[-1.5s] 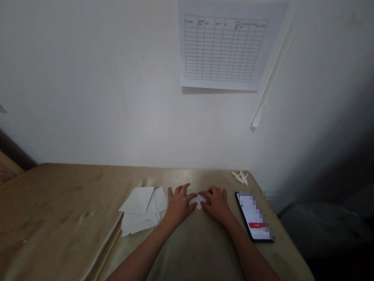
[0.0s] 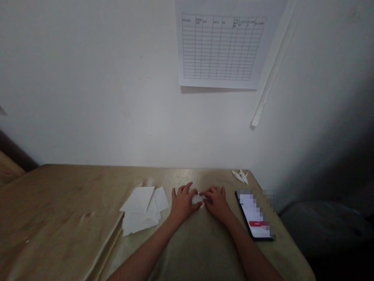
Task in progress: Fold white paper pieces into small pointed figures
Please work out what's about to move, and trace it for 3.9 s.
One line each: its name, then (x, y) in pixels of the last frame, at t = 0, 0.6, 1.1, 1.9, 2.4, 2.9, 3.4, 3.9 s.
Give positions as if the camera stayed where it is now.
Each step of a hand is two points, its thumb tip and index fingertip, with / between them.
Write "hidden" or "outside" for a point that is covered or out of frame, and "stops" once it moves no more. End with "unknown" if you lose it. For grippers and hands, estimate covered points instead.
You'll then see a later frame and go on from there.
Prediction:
right hand: (205, 200)/(200, 195) (203, 200)/(200, 195) (204, 200)/(203, 196) (207, 198)/(206, 197) (205, 201)/(199, 193) (205, 200)/(201, 193) (206, 199)/(206, 200) (207, 199)/(209, 202)

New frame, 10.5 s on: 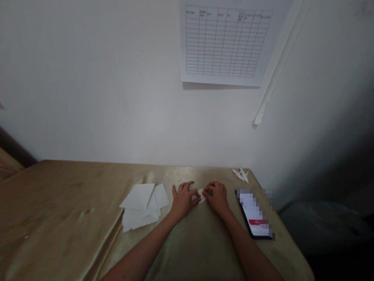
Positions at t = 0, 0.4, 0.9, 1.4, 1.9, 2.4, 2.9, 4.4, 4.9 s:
left hand: (199, 200)/(199, 197) (199, 201)/(202, 197) (200, 201)/(202, 194) (200, 201)/(202, 192) (200, 201)/(202, 193) (198, 198)/(201, 192) (198, 199)/(201, 192) (198, 198)/(201, 192) (195, 196)/(196, 189)
right hand: (204, 192)/(204, 192) (204, 192)/(205, 191) (204, 193)/(203, 191) (204, 193)/(205, 191) (207, 189)/(206, 189) (204, 192)/(206, 190) (202, 198)/(205, 190) stops

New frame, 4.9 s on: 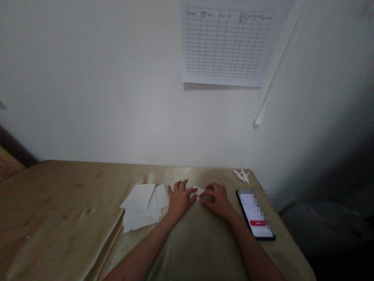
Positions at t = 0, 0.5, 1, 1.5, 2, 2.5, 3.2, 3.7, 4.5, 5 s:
right hand: (202, 201)/(200, 197) (202, 195)/(200, 190) (206, 192)/(205, 192) (203, 192)/(205, 192) (201, 203)/(204, 192) (203, 200)/(203, 199) (206, 197)/(205, 192) (201, 205)/(203, 192) (204, 200)/(201, 198) (204, 196)/(203, 198)

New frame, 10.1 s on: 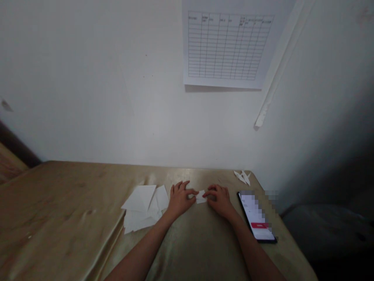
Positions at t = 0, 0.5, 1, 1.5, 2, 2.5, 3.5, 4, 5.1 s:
right hand: (210, 200)/(204, 196) (203, 198)/(205, 196) (205, 199)/(204, 196) (210, 200)/(204, 196) (203, 199)/(205, 196) (207, 200)/(204, 195) (206, 198)/(203, 195) stops

